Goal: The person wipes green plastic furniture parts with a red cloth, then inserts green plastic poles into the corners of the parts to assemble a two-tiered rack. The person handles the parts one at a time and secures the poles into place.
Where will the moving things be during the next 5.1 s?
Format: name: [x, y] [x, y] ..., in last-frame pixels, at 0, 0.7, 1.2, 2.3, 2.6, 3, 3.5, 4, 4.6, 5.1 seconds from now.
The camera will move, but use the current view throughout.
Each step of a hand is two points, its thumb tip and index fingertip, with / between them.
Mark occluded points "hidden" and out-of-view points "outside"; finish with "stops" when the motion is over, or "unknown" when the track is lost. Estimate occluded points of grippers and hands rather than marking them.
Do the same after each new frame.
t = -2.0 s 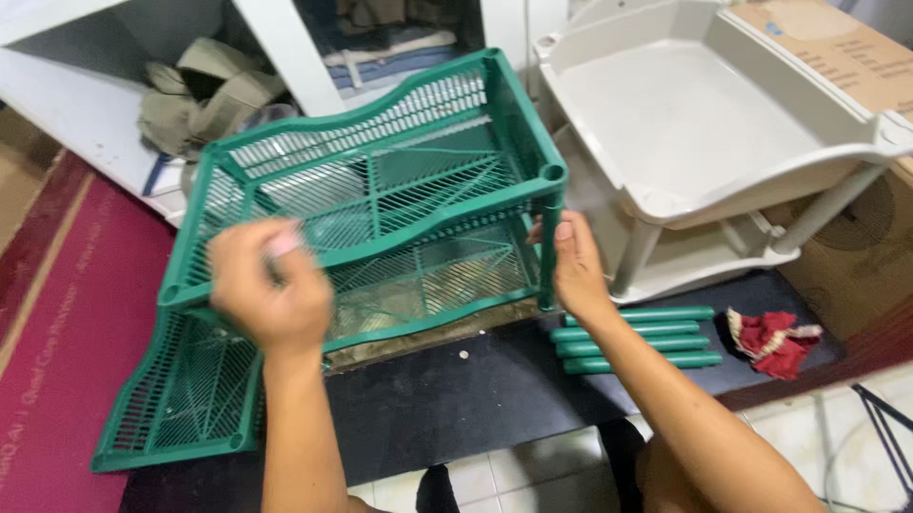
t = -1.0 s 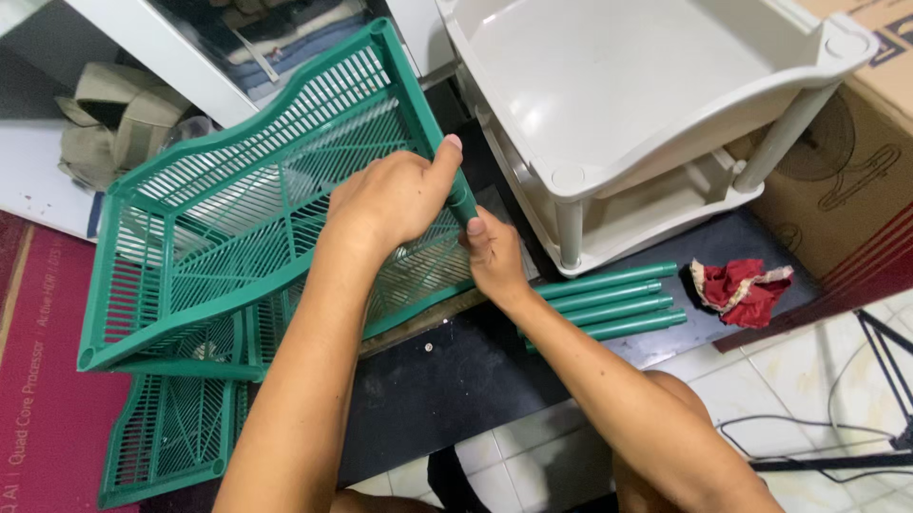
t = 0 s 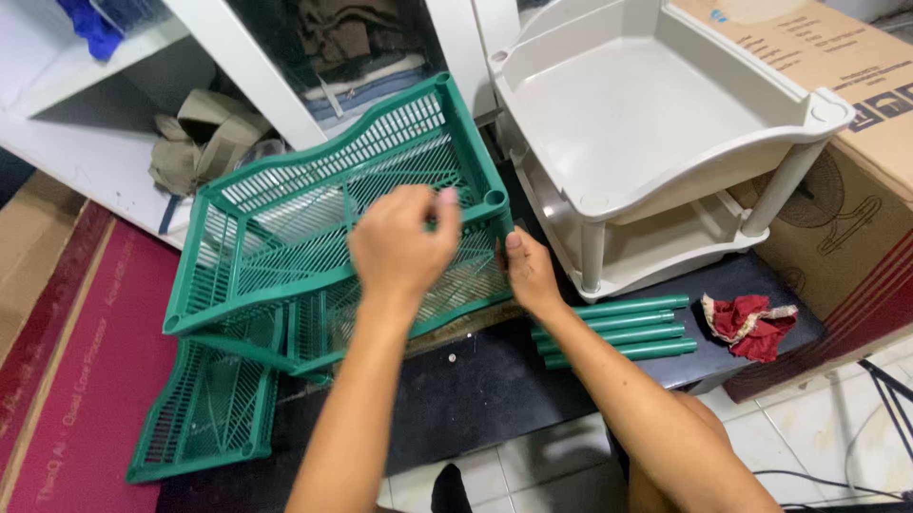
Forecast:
green two-tier plastic rack: [342, 228] [347, 231] [336, 232] [362, 218] [347, 224] [370, 235] [373, 226] [373, 224] [372, 225] [376, 231]
left hand: [447, 193]/[431, 217] [169, 331]/[223, 317] [143, 288]/[198, 274] [358, 323]/[388, 303] [375, 352]/[420, 344] [283, 367]/[322, 351] [284, 336]/[322, 328] [236, 349]/[234, 339] [479, 190]/[465, 233] [484, 193]/[468, 238]
right hand: [511, 236]/[501, 256] [523, 240]/[508, 264] [471, 322]/[467, 325] [520, 199]/[524, 179] [506, 216]/[505, 208] [480, 279]/[484, 280] [470, 280]/[481, 294] [470, 280]/[483, 298] [475, 280]/[483, 296] [482, 282]/[485, 293]

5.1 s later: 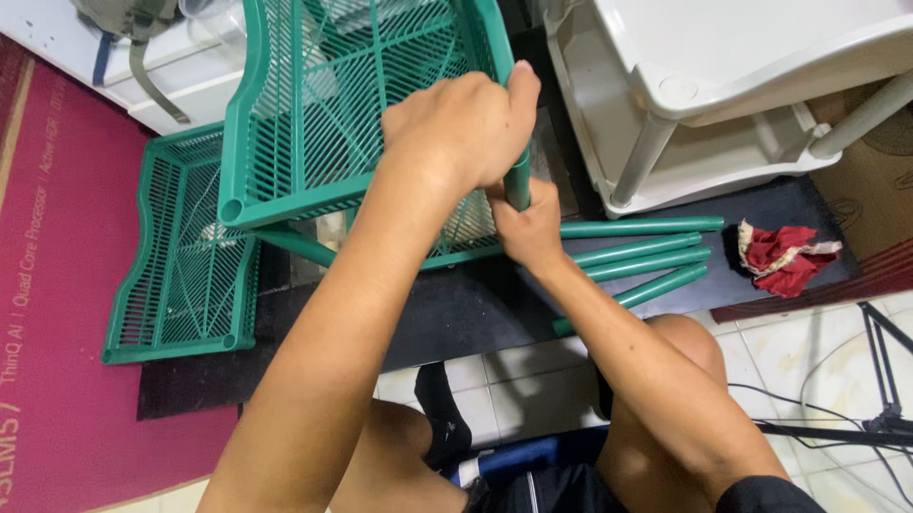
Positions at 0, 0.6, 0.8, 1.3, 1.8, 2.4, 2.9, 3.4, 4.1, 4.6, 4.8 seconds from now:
green two-tier plastic rack: [368, 114] [373, 92] [367, 103] [363, 92] [356, 98] [325, 137] [322, 139] [295, 130] [311, 146] [316, 136] [316, 136]
red cloth with cream trim: [785, 258] [785, 258] [785, 258] [785, 258] [785, 258] [785, 258] [785, 258] [785, 258] [785, 258] [782, 256] [774, 242]
left hand: [521, 68]/[487, 132] [525, 72]/[486, 135] [526, 67]/[487, 123] [255, 258]/[286, 208] [296, 248]/[338, 250] [212, 254]/[261, 238] [353, 311]/[359, 271] [334, 321]/[367, 291] [191, 246]/[232, 237] [237, 277]/[225, 285] [569, 357]/[518, 271]
right hand: [495, 187]/[497, 200] [491, 199]/[493, 210] [487, 191]/[495, 209] [496, 180]/[510, 205] [519, 189]/[515, 212] [416, 295]/[429, 296] outside/[529, 10] outside [570, 96]/[559, 100] [784, 255]/[809, 221] [772, 260]/[787, 239]

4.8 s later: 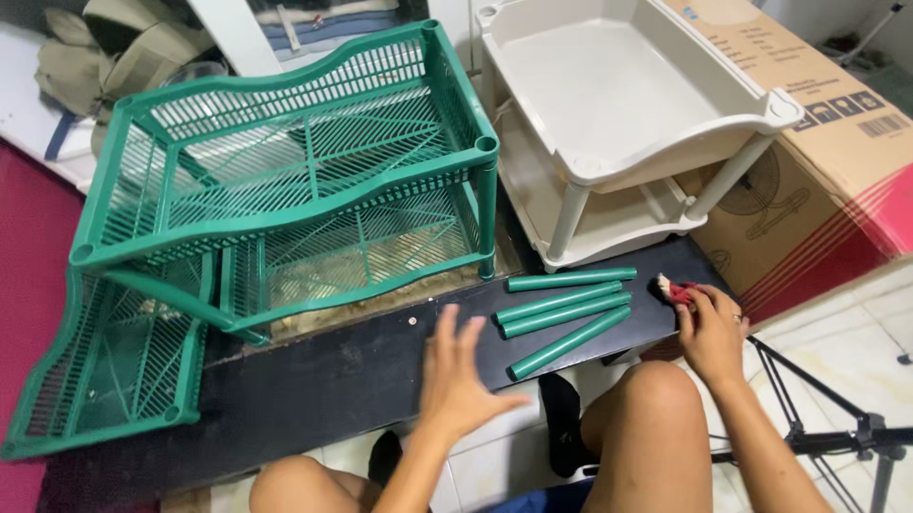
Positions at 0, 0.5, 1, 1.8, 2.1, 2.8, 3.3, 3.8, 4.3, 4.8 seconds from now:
green two-tier plastic rack: [311, 185] [311, 185] [311, 185] [318, 189] [317, 192] [328, 190] [311, 197] [321, 190] [322, 185] [330, 189]
red cloth with cream trim: [676, 292] [666, 262] [620, 246] [509, 210] [515, 234] [488, 257] [493, 131] [509, 124] [210, 226] [450, 142]
bunch of green plastic poles: [568, 313] [606, 304] [581, 298] stops
left hand: [523, 396]/[474, 316] [581, 344]/[564, 288] [534, 310]/[522, 278] [412, 289]/[411, 275] [412, 287]/[411, 272] [415, 288]/[412, 272] [378, 287]/[379, 264] [122, 284]/[113, 256] [131, 281]/[114, 251] [146, 274]/[136, 246]
right hand: [678, 308]/[686, 290] [661, 271]/[668, 251] [626, 253]/[624, 232] [501, 241]/[493, 225] [519, 242]/[514, 230] [506, 283]/[476, 271] [524, 161]/[505, 136] [534, 147]/[518, 110] [263, 258]/[216, 233] [486, 160]/[456, 140]

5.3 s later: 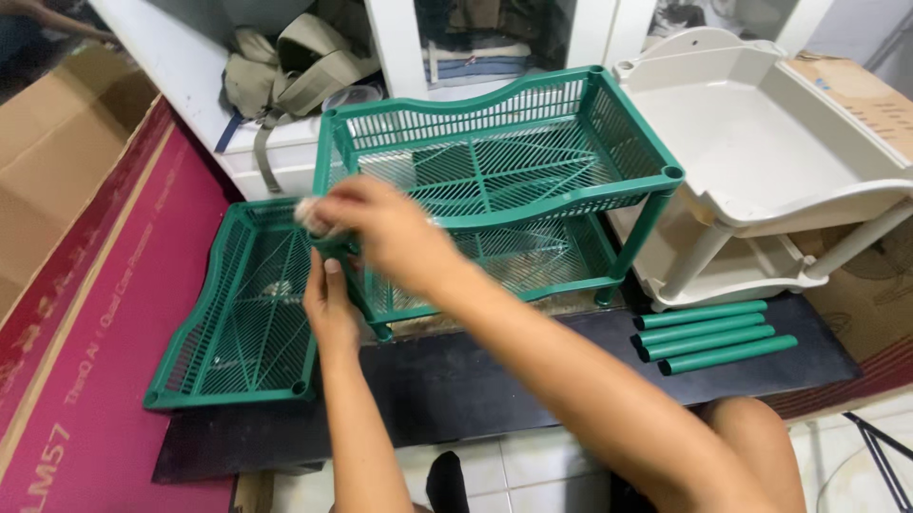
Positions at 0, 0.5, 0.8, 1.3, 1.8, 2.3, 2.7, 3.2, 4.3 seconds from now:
red cloth with cream trim: [314, 217] [440, 228] [538, 222] [539, 144] [378, 236] [596, 189] [551, 148] [323, 248] [650, 155]
right hand: [360, 228]/[315, 204] [458, 241]/[438, 235] [543, 239]/[520, 224] [573, 158]/[533, 129] [403, 254]/[370, 239] [623, 211]/[593, 193] [581, 138]/[556, 124] [330, 275]/[329, 259] [661, 148]/[644, 135]

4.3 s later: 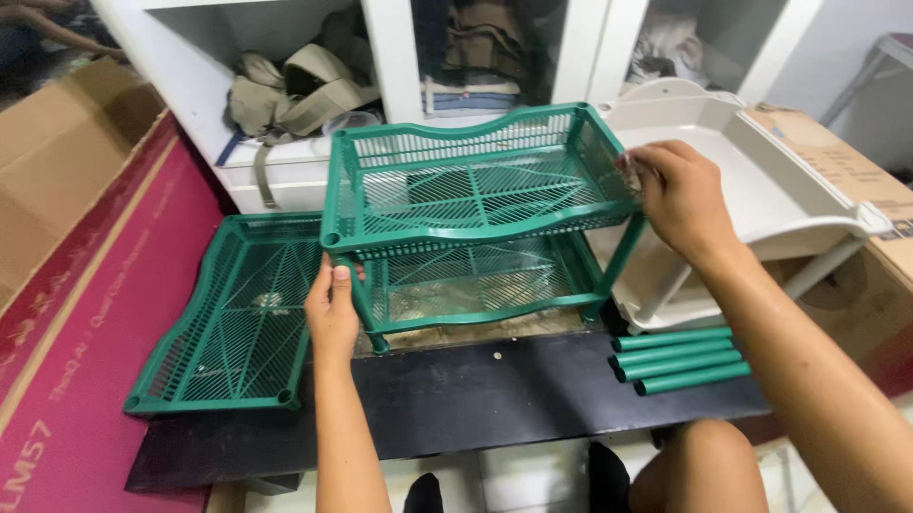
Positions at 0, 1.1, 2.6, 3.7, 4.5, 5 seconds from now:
red cloth with cream trim: [631, 170] [538, 217] [557, 203] [369, 241] [593, 177] [313, 230]
right hand: [640, 163]/[625, 152] [573, 234]/[536, 217] [585, 219]/[558, 204] [402, 259]/[370, 255] [606, 176]/[589, 170] [329, 275]/[306, 248]

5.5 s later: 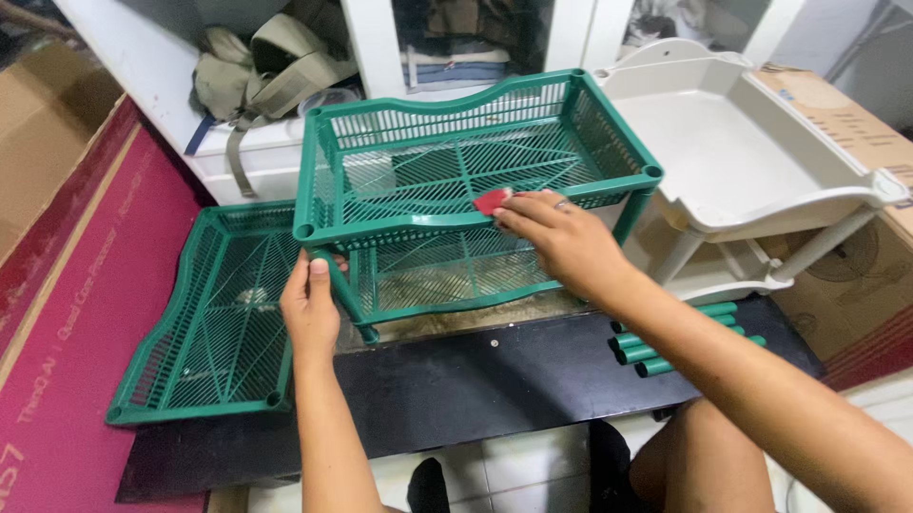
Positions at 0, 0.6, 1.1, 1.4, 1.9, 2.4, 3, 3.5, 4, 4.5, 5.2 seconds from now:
red cloth with cream trim: [494, 202] [485, 180] [322, 224] [452, 221] [622, 177] [373, 178] [457, 206] [600, 173] [316, 184] [398, 208] [648, 144]
right hand: [527, 229]/[500, 212] [519, 174]/[498, 153] [338, 260]/[307, 245] [467, 246]/[440, 234] [642, 205]/[600, 176] [413, 197]/[368, 181] [507, 239]/[460, 205] [645, 205]/[605, 170] [371, 227]/[326, 204] [456, 249]/[417, 217] [687, 162]/[658, 138]

